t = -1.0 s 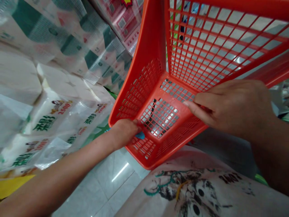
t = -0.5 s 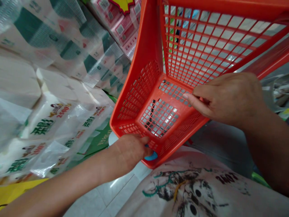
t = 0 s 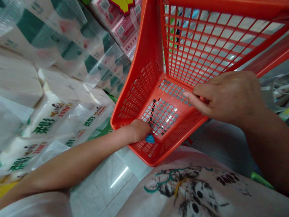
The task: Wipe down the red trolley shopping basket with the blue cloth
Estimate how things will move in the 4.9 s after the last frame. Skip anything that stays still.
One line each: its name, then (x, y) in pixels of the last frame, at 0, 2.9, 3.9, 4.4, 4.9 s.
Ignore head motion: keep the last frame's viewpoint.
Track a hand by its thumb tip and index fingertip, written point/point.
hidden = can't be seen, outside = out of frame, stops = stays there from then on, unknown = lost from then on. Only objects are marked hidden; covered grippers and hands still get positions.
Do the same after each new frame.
red trolley shopping basket: (169, 90) (178, 83) (166, 93) (156, 95) (157, 93)
blue cloth: (150, 139) (149, 111) (116, 103) (141, 127) (132, 125)
left hand: (146, 135)/(148, 135) (140, 113)/(149, 107) (137, 108)/(138, 111) (145, 125)/(147, 126) (148, 133)/(151, 132)
right hand: (187, 95)/(199, 100) (227, 46)/outside (196, 83)/(200, 50) (185, 85)/(181, 52) (188, 82)/(189, 49)

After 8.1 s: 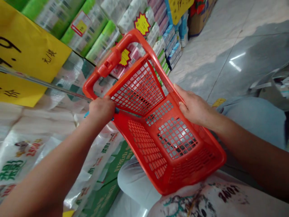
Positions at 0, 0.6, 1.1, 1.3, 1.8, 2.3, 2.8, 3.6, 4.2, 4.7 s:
red trolley shopping basket: (159, 116) (157, 118) (154, 122) (153, 123) (155, 119) (168, 115) (156, 118) (157, 105) (159, 98) (150, 103)
blue cloth: (115, 111) (124, 123) (120, 122) (131, 131) (160, 161) (146, 133) (132, 123) (115, 124) (124, 122) (102, 137)
left hand: (116, 113)/(118, 115) (119, 118)/(123, 117) (121, 128)/(122, 117) (129, 138)/(130, 127) (157, 170)/(157, 159) (143, 137)/(138, 129) (132, 127)/(126, 119) (115, 130)/(109, 121) (124, 130)/(118, 121) (103, 145)/(97, 134)
right hand: (181, 104)/(171, 85) (180, 104)/(171, 85) (180, 103)/(174, 84) (179, 102)/(174, 84) (180, 95)/(171, 80) (182, 86)/(175, 72) (172, 114)/(166, 99) (182, 115)/(173, 110) (147, 108)/(149, 104) (149, 110)/(156, 114)

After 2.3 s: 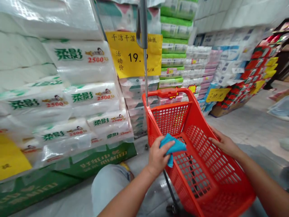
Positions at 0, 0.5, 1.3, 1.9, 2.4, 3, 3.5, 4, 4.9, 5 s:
red trolley shopping basket: (192, 148) (190, 141) (191, 135) (201, 131) (200, 129) (192, 125) (185, 130) (184, 131) (185, 134) (184, 134)
blue cloth: (173, 146) (167, 132) (155, 123) (165, 127) (156, 123) (160, 139) (153, 135) (147, 114) (157, 105) (160, 108)
left hand: (166, 148)/(171, 139) (162, 134)/(167, 126) (150, 127)/(155, 118) (158, 132)/(164, 123) (151, 129)/(157, 119) (149, 143)/(162, 133) (145, 136)/(155, 125) (142, 115)/(150, 111) (153, 106)/(156, 104) (155, 110)/(159, 108)
right hand: (210, 137)/(207, 126) (198, 149)/(197, 136) (201, 157)/(194, 148) (185, 131)/(184, 130) (189, 133)/(187, 139) (182, 131)/(175, 134) (193, 145)/(187, 156) (194, 148)/(188, 159) (199, 149)/(192, 161) (196, 145)/(190, 158)

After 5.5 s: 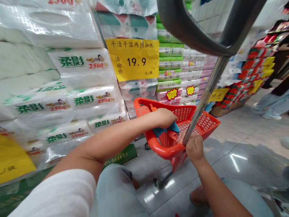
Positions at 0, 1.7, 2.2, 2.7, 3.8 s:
red trolley shopping basket: (181, 127) (190, 145) (193, 141) (195, 144) (209, 144)
blue cloth: (168, 128) (160, 142) (161, 140) (152, 138) (197, 166)
left hand: (170, 129)/(175, 128) (149, 146)/(157, 135) (148, 147)/(156, 135) (146, 148)/(149, 136) (189, 169)/(191, 155)
right hand: (186, 136)/(181, 144) (216, 139)/(209, 154) unknown

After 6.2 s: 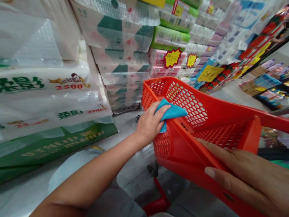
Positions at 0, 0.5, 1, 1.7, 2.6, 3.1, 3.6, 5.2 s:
red trolley shopping basket: hidden hidden (199, 135) (195, 134) (191, 132) (194, 135) hidden hidden
blue cloth: (170, 112) (174, 117) (164, 113) (150, 99) (144, 118) (153, 118) (156, 136) (168, 145)
left hand: (165, 123)/(172, 110) (167, 127)/(172, 113) (161, 124)/(163, 111) (146, 108)/(147, 97) (142, 114)/(142, 108) (149, 120)/(148, 114) (154, 139)/(155, 130) (162, 147)/(168, 141)

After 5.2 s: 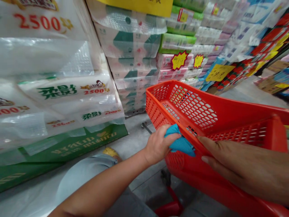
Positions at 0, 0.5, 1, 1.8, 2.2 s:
red trolley shopping basket: hidden hidden (209, 123) (216, 111) (212, 119)
blue cloth: (180, 142) (145, 112) (142, 113) (158, 122) (162, 133)
left hand: (174, 144)/(179, 138) (143, 112)/(141, 104) (139, 111)/(137, 107) (159, 118)/(155, 113) (160, 137)/(158, 128)

